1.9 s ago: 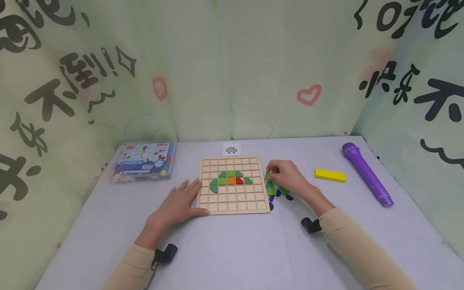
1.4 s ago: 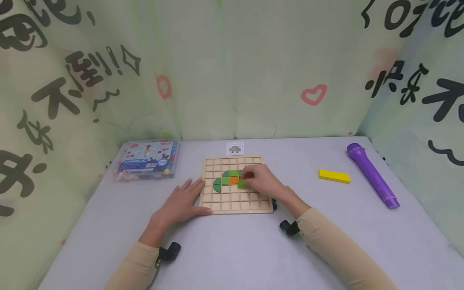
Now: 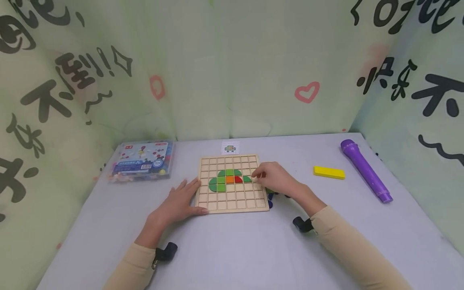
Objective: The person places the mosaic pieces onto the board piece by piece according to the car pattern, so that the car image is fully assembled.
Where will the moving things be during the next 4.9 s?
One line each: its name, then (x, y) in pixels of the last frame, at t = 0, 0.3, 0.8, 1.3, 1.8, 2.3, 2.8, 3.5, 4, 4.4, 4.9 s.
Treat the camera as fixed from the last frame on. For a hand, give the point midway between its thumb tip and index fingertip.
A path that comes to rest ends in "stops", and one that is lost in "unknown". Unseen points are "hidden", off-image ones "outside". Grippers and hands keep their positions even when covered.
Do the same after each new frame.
light green square tile: (282, 188) (282, 188) (281, 184) (256, 183) (232, 185) stops
light green square tile: (270, 190) (270, 190) (270, 190) (270, 190) hidden hidden hidden (270, 189) (270, 187) (269, 185) (251, 185)
right hand: (260, 179) (281, 180) (286, 182) (261, 180) (239, 182) (239, 186) (256, 180) (275, 188) (276, 186) (275, 184) (254, 180)

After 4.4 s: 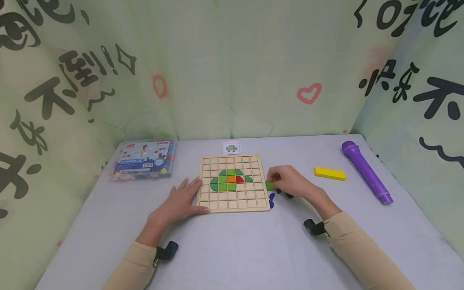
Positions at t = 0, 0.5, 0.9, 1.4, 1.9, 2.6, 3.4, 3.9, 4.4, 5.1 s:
light green square tile: (270, 185) (252, 185) (240, 184) stops
dark green quarter-circle tile: (269, 183) (269, 183) (269, 183) (269, 183) (269, 183) (268, 183) (251, 183) stops
right hand: (276, 184) (256, 180) (245, 180) (247, 184) (269, 176) (276, 181) (258, 182) (257, 187) (257, 184) (262, 184)

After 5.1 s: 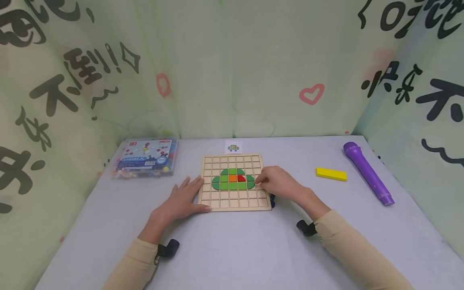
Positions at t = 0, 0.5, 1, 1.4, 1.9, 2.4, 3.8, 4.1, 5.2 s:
blue semicircle tile: hidden (273, 196) (272, 199) (273, 201) (272, 200) (269, 194) (243, 196) stops
right hand: (263, 184) (279, 195) (277, 197) (277, 200) (276, 203) (274, 195) (249, 194) stops

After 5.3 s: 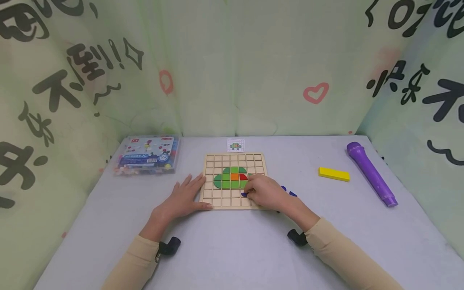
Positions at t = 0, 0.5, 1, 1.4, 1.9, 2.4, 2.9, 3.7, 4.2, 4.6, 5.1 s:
blue semicircle tile: (278, 211) (278, 211) (278, 207) (276, 201) (250, 189) (244, 190) stops
right hand: (252, 194) (267, 195) (283, 207) (282, 200) (256, 190) (249, 190) (250, 189) (279, 184) (286, 188) (288, 188) (286, 191)

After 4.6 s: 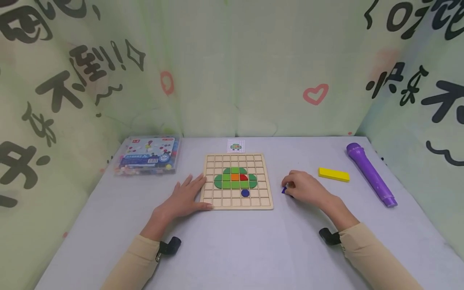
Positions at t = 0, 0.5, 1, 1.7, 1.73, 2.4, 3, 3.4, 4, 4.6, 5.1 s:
blue semicircle tile: (284, 190) (280, 192) (253, 187) (226, 194) stops
blue semicircle tile: hidden hidden hidden (293, 195) (293, 195) (293, 195) (293, 194) (292, 193) (291, 192) (287, 188) (282, 188)
right hand: (289, 188) (286, 192) (260, 189) (234, 193) (234, 193) (242, 190) (279, 186) (295, 194) (295, 190) (293, 188) (290, 188)

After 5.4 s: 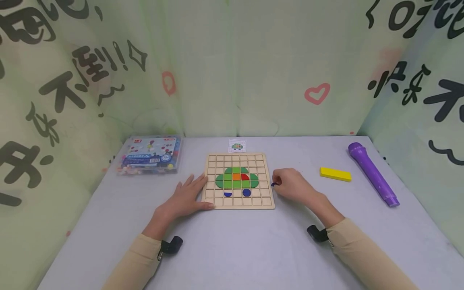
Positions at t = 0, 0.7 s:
blue semicircle tile: (273, 184) (235, 188)
right hand: (280, 185) (242, 188)

